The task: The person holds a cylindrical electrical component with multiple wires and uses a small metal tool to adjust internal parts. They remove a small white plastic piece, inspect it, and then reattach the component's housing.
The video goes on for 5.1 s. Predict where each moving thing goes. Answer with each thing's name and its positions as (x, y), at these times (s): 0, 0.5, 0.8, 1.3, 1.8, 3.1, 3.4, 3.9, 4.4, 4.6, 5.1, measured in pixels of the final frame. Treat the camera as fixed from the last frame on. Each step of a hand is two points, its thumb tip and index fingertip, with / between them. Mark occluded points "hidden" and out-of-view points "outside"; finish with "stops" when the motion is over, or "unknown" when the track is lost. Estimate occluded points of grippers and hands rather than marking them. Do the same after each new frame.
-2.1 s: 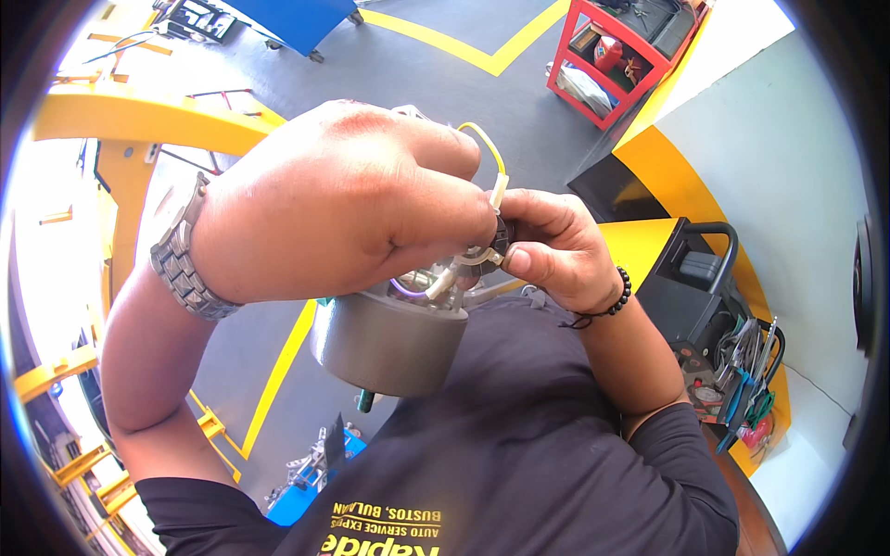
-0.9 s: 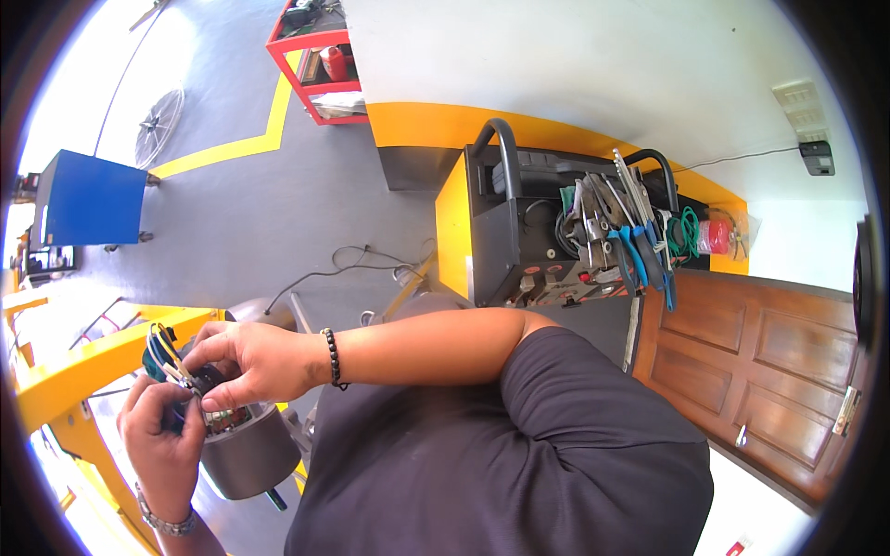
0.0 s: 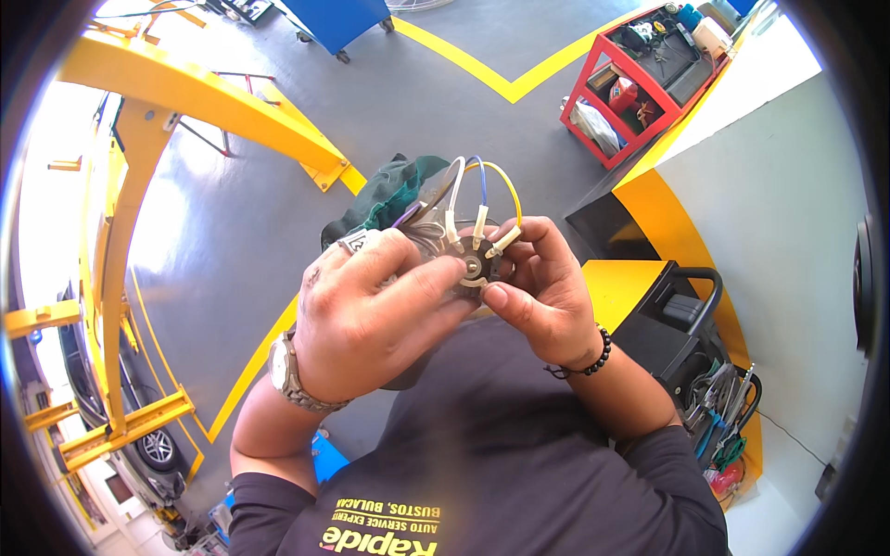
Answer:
black rotary switch with coloured wires: (474, 265) (466, 270) (452, 288) (464, 281) (452, 283) (383, 276) (393, 279) (443, 302) (454, 331) stops
thin metal pick tool: hidden hidden hidden hidden hidden (687, 420) (692, 424) (662, 409) (540, 347) (529, 344) (512, 355)
small white plastic ring: (473, 265) (466, 273) (451, 289) (463, 283) hidden hidden hidden (443, 301) (453, 330) stops
left hand: (446, 302)/(450, 260) (441, 301)/(448, 272) (435, 325)/(433, 288) (445, 319)/(442, 273) (423, 313)/(422, 276) (380, 286)/(380, 249) (388, 292)/(388, 253) (418, 318)/(427, 284) (414, 329)/(438, 317) (414, 334)/(438, 320) (409, 330)/(434, 314)
right hand: (492, 294)/(493, 234) (485, 302)/(495, 254) (451, 346)/(468, 287) (467, 314)/(466, 287) (452, 331)/(453, 270) (683, 422)/(683, 427) (687, 430)/(687, 435) (729, 431)/(733, 424) (587, 402)/(619, 362) (574, 383)/(600, 344) (552, 392)/(582, 361)

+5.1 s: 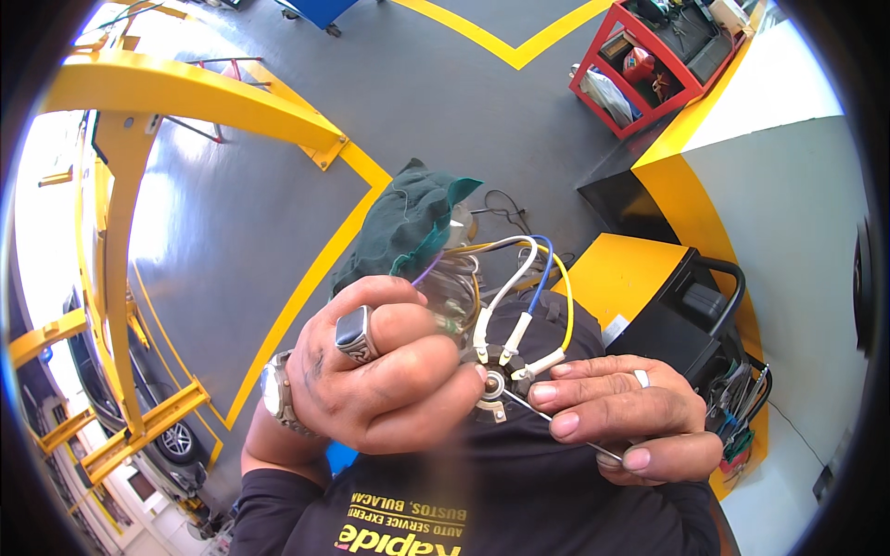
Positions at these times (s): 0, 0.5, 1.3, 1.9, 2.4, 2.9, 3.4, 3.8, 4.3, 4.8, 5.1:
black rotary switch with coloured wires: (494, 384) (492, 377) (491, 368) (492, 353) (498, 358) (496, 364) (501, 368) (499, 363) (502, 362) (502, 369) (501, 377)
thin metal pick tool: (560, 425) (554, 426) (550, 406) (558, 383) (561, 380) (515, 365) (516, 358) (563, 379) (569, 384) (574, 373) (572, 376)
small white plastic ring: (492, 385) (491, 379) (488, 369) (491, 353) (495, 358) (494, 365) (496, 358) (557, 383) (583, 400) (601, 386) (592, 388)
left hand: (444, 382)/(475, 379) (445, 377)/(473, 373) (445, 372)/(475, 357) (483, 388)/(467, 350) (471, 384)/(474, 354) (461, 374)/(472, 354) (450, 381)/(478, 387) (448, 379)/(474, 391) (451, 373)/(479, 395) (451, 369)/(479, 405) (454, 378)/(478, 409)
right hand: (596, 457)/(633, 445) (565, 439)/(625, 452) (564, 420)/(598, 422) (580, 416)/(619, 402) (559, 385)/(589, 383) (536, 370)/(565, 376) (545, 363)/(566, 357) (577, 390)/(621, 373) (581, 394)/(611, 389) (596, 394)/(622, 374) (591, 390)/(616, 380)

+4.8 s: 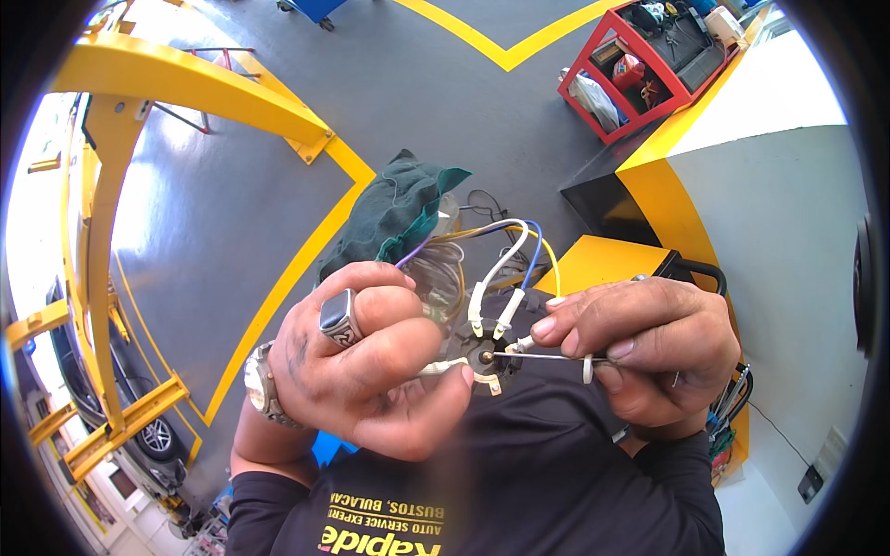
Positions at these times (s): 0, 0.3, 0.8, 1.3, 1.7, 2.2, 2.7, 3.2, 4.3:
black rotary switch with coloured wires: (488, 356) (488, 367) (490, 379) (491, 375) (489, 366) (479, 369) (415, 365) (352, 376) (424, 372)
thin metal pick tool: (562, 357) (560, 360) (553, 373) (550, 368) (555, 399) (544, 382) (611, 349) (422, 439) (455, 374)
small white plastic ring: (588, 370) (580, 372) (567, 386) (566, 380) (568, 413) (554, 398) (646, 369) (431, 449) (479, 398)
left hand: (437, 357)/(466, 390) (440, 366)/(465, 394) (436, 377)/(468, 397) (437, 372)/(459, 392) (437, 365)/(439, 372) (434, 364)/(456, 394) (395, 364)/(387, 377) (331, 383)/(316, 373) (403, 407)/(343, 351)
right hand: (584, 378)/(610, 358) (578, 374)/(603, 363) (579, 384)/(589, 367) (574, 379)/(604, 361) (574, 422)/(605, 396) (571, 409)/(594, 387) (634, 384)/(676, 350) (449, 440)/(447, 448) (483, 382)/(502, 405)

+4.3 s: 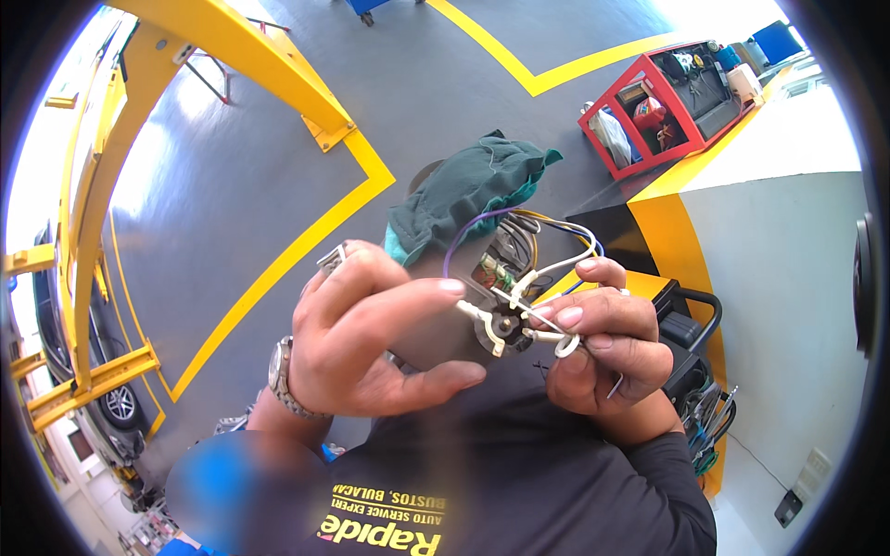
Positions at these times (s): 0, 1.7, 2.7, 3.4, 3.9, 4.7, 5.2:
black rotary switch with coloured wires: (505, 324) (542, 248) stops
thin metal pick tool: (545, 321) (584, 223) (593, 442) (715, 420) stops
small white plastic ring: (567, 345) (587, 227) (580, 454) (644, 414) (637, 416) (663, 461) (686, 469)
small plastic rotor with brass contacts: hidden (480, 370) (576, 443) hidden hidden hidden (667, 456)
left hand: (474, 363)/(447, 283) (464, 368)/(510, 295) (577, 455)/(584, 436) (650, 409)/(646, 408) (640, 410)/(638, 411) (664, 450)/(663, 457) (673, 449)/(677, 443)
right hand: (564, 335)/(598, 343) (597, 231)/(598, 229) (581, 458)/(596, 465) (702, 434)/(709, 428) (693, 428)/(697, 426) (657, 464)/(678, 456) (677, 473)/(694, 463)

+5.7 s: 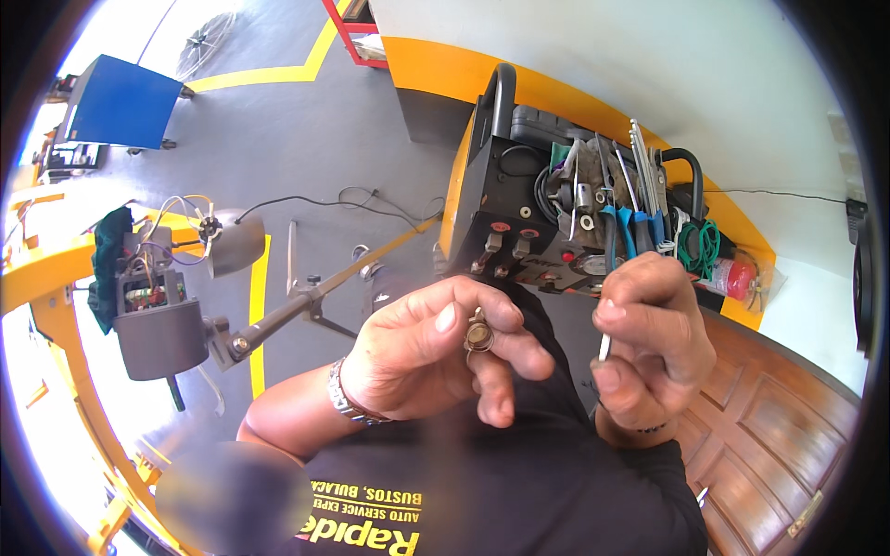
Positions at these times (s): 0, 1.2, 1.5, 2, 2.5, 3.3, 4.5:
small white plastic ring: (605, 346) (502, 302) (490, 361) (537, 381) (517, 408) (479, 442) (517, 412)
small plastic rotor with brass contacts: (478, 335) (492, 289) (470, 345) (479, 385) (491, 406) (476, 413) (514, 415)
left hand: (442, 308)/(501, 308) (467, 303)/(502, 258) (450, 362)/(475, 317) (457, 410)/(476, 351) (480, 429)/(482, 376) (464, 432)/(453, 399) (483, 420)/(507, 411)
right hand: (579, 359)/(595, 314) (497, 314)/(498, 286) (484, 371)/(472, 340) (549, 416)/(513, 359) (509, 409)/(501, 390) (483, 424)/(495, 440) (523, 419)/(540, 388)

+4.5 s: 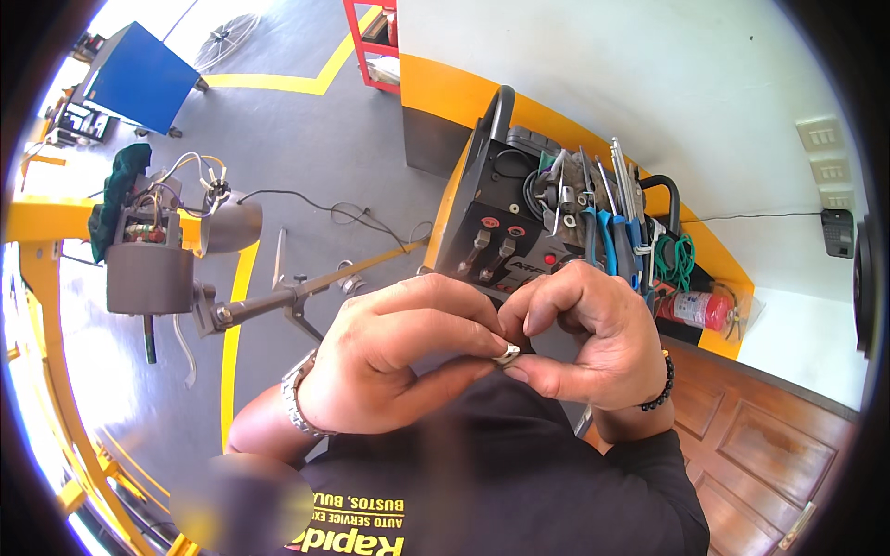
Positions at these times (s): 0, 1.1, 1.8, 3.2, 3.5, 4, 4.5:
small white plastic ring: (508, 356) (515, 363) (467, 340) (422, 299) (427, 286) (413, 301) (396, 292)
small plastic rotor with brass contacts: (505, 359) (514, 367) (468, 342) (423, 300) (427, 287) (412, 303) (396, 293)
left hand: (471, 373)/(499, 346) (505, 386)/(510, 338) (465, 342)/(463, 316) (407, 312)/(417, 277) (423, 323)/(424, 273) (415, 329)/(409, 283) (397, 318)/(378, 268)
right hand: (513, 366)/(530, 325) (527, 380)/(535, 352) (594, 284)/(587, 273) (527, 206)/(528, 205) (525, 201)/(525, 198) (520, 203)/(517, 196) (521, 204)/(517, 190)

